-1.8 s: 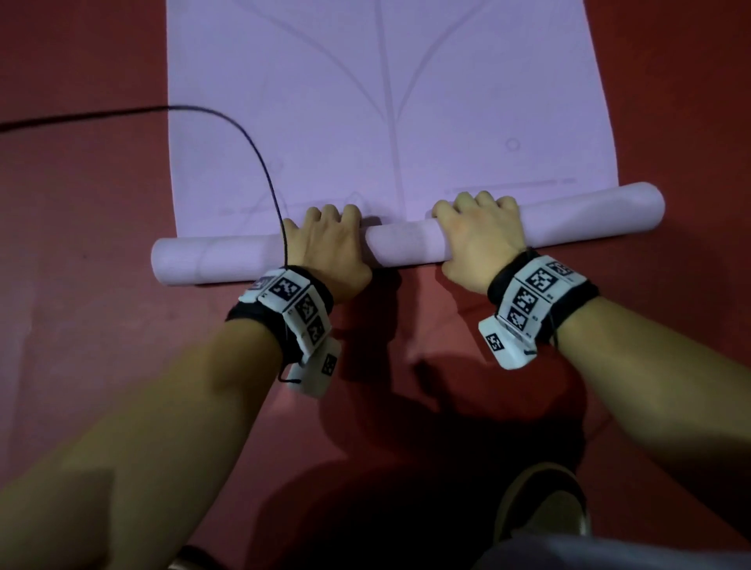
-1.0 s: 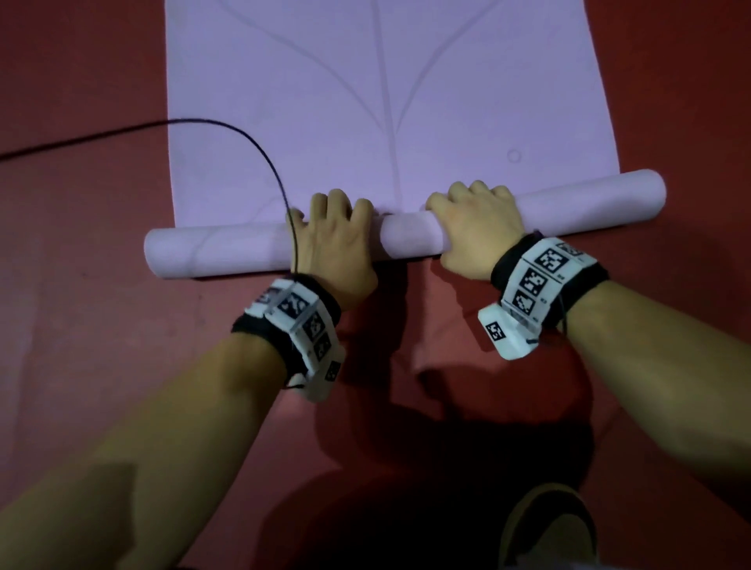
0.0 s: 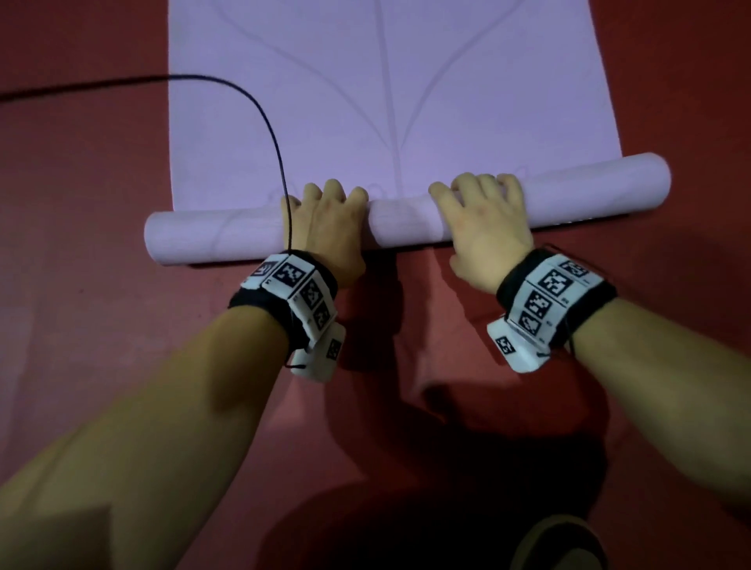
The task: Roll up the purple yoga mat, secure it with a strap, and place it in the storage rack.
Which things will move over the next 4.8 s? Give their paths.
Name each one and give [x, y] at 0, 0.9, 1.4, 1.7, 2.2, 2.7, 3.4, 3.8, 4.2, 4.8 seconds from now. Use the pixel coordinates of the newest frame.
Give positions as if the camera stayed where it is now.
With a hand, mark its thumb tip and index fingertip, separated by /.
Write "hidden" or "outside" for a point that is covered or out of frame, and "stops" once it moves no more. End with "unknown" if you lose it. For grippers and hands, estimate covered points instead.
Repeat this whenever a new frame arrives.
purple yoga mat: [406, 221] [419, 311] [421, 303] [417, 290] [416, 272] [411, 252] [409, 231] [406, 216] [404, 204] [409, 244]
left hand: [347, 254]/[355, 207] [363, 336]/[366, 289] [368, 334]/[373, 284] [371, 313]/[375, 268] [367, 296]/[372, 256] [361, 288]/[365, 235] [357, 264]/[364, 214] [349, 260]/[352, 195] [347, 232]/[352, 184] [374, 267]/[357, 228]
right hand: [471, 252]/[444, 198] [466, 328]/[441, 283] [467, 325]/[441, 277] [461, 314]/[442, 270] [466, 305]/[443, 247] [447, 279]/[435, 228] [449, 260]/[433, 204] [447, 243]/[437, 188] [467, 236]/[440, 172] [460, 271]/[440, 214]

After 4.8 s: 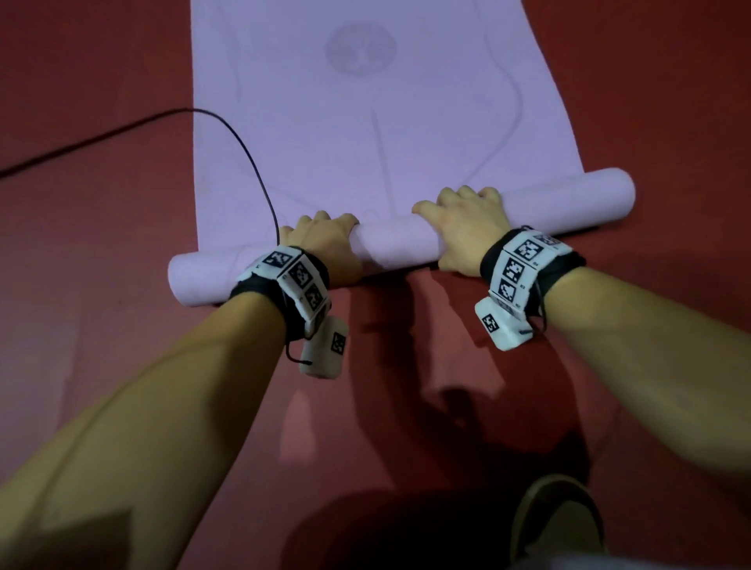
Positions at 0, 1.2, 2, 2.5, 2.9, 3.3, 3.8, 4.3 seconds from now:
purple yoga mat: [399, 242] [408, 277] [398, 254] [400, 239] [399, 225] [395, 211] [394, 197] [390, 184]
left hand: [370, 262]/[354, 232] [365, 290]/[362, 257] [368, 251]/[361, 235] [369, 211]/[351, 234] [371, 207]/[351, 221] [371, 192]/[347, 211] [364, 168]/[346, 182] [358, 237]/[350, 168]
right hand: [444, 262]/[423, 215] [437, 307]/[425, 254] [409, 227]/[421, 227] [415, 211]/[428, 212] [415, 193]/[418, 187] [418, 178]/[428, 189] [417, 163]/[424, 169] [407, 165]/[408, 148]

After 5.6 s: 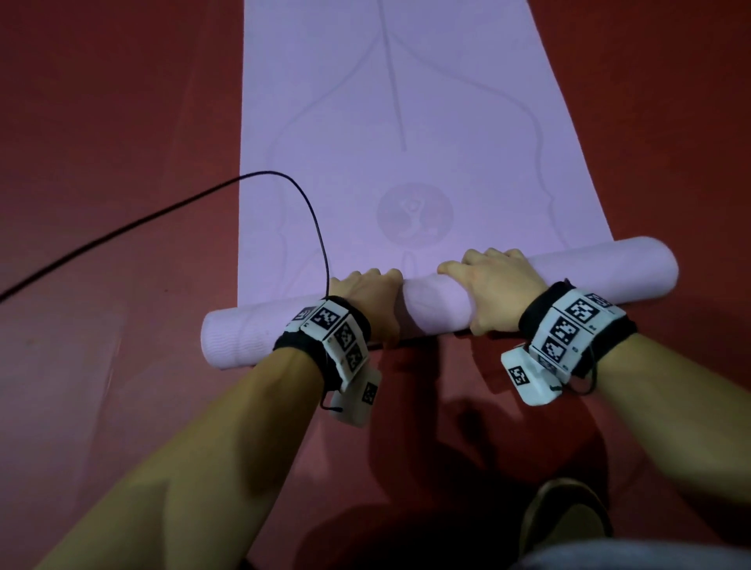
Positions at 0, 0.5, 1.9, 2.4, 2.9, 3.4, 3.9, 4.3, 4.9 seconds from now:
purple yoga mat: [437, 304] [438, 301] [428, 272] [427, 260] [425, 249] [424, 242] [420, 233] [416, 225] [413, 211]
left hand: [390, 342]/[392, 295] [409, 344]/[401, 285] [401, 311]/[391, 256] [396, 298]/[394, 239] [397, 289]/[391, 227] [394, 277]/[390, 217] [389, 266]/[384, 210] [381, 265]/[380, 204] [373, 250]/[373, 191]
right hand: [472, 333]/[445, 277] [484, 327]/[444, 284] [451, 304]/[432, 240] [445, 291]/[429, 230] [450, 279]/[432, 219] [452, 269]/[433, 210] [452, 263]/[431, 200] [446, 252]/[425, 191] [441, 239]/[421, 179]

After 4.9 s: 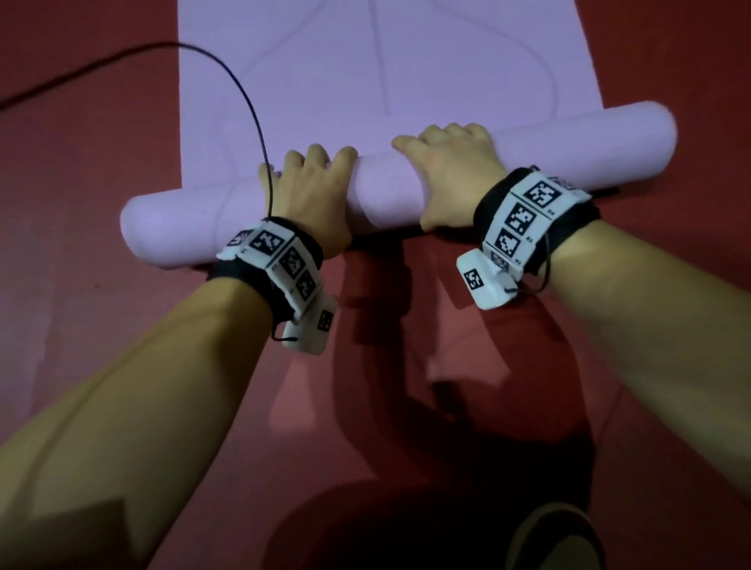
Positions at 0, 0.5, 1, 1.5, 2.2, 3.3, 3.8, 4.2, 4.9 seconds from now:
purple yoga mat: [393, 190] [390, 180] [389, 180] [402, 261] [402, 280] [400, 251] [400, 239] [399, 224] [398, 211]
left hand: [345, 238]/[344, 164] [341, 225]/[337, 148] [335, 223]/[341, 154] [348, 299]/[349, 238] [352, 326]/[354, 260] [364, 297]/[352, 221] [359, 289]/[351, 207] [354, 279]/[344, 200] [346, 266]/[340, 184]
right hand: [427, 225]/[404, 148] [432, 212]/[405, 140] [426, 217]/[402, 141] [444, 284]/[412, 222] [433, 318]/[399, 236] [419, 293]/[388, 207] [430, 271]/[395, 197] [422, 265]/[392, 176] [428, 248]/[399, 163]

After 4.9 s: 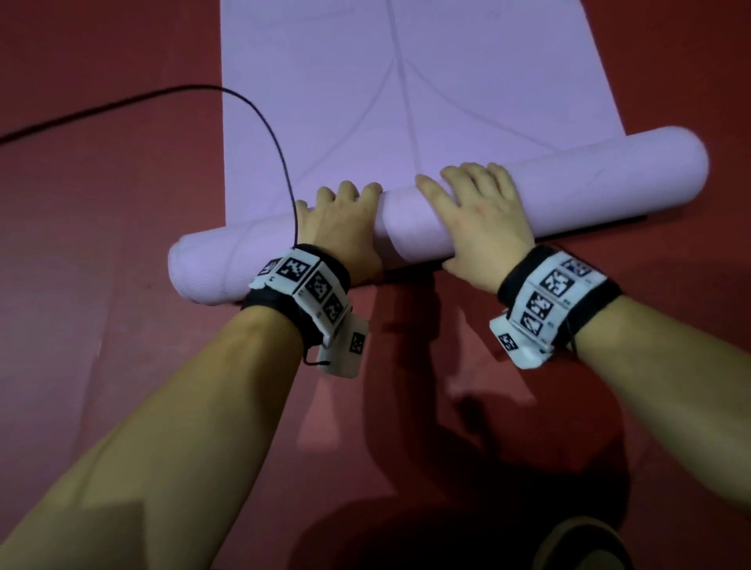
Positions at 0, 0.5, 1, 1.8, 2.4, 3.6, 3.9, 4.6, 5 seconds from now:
purple yoga mat: [427, 223] [420, 209] [417, 195] [429, 281] [428, 289] [426, 252] [425, 245] [423, 226] [419, 218]
left hand: [377, 274]/[374, 197] [372, 259]/[368, 183] [375, 249]/[370, 166] [381, 322]/[379, 251] [383, 342]/[382, 260] [394, 302]/[380, 225] [394, 291]/[381, 211] [398, 275]/[380, 195] [388, 274]/[380, 189]
right hand: [455, 259]/[430, 179] [442, 252]/[421, 165] [457, 234]/[426, 155] [476, 298]/[435, 238] [465, 322]/[435, 240] [445, 294]/[425, 201] [455, 285]/[430, 200] [454, 264]/[426, 178] [451, 260]/[427, 170]

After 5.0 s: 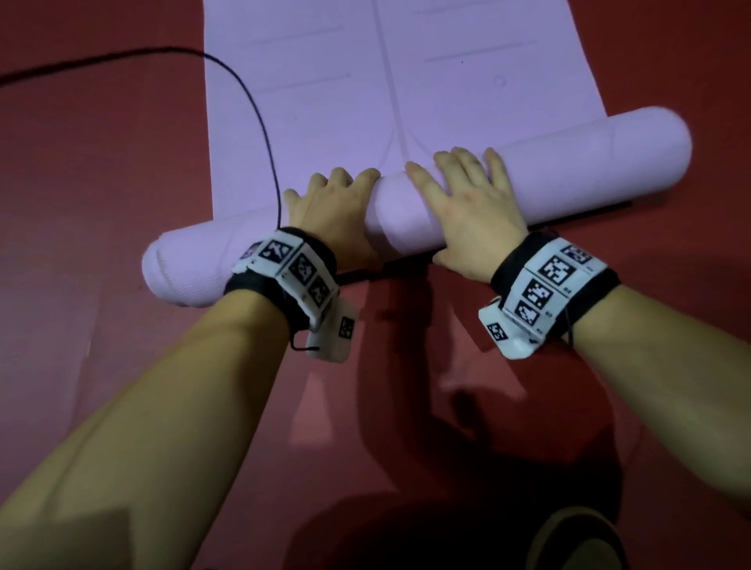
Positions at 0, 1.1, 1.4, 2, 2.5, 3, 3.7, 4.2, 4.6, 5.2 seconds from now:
purple yoga mat: [412, 213] [399, 189] [399, 180] [398, 184] [409, 263] [418, 291] [416, 270] [414, 254] [412, 246] [409, 225]
left hand: [381, 270]/[372, 184] [365, 250]/[352, 155] [361, 239]/[352, 149] [364, 247]/[355, 155] [370, 328]/[365, 236] [376, 344]/[373, 263] [386, 319]/[371, 241] [389, 317]/[377, 215] [385, 290]/[375, 203] [380, 272]/[369, 186]
right hand: [444, 255]/[419, 164] [427, 230]/[412, 136] [430, 229]/[405, 125] [431, 231]/[407, 141] [450, 305]/[419, 220] [453, 336]/[424, 242] [448, 313]/[416, 218] [443, 300]/[411, 203] [444, 290]/[421, 195] [439, 270]/[419, 176]

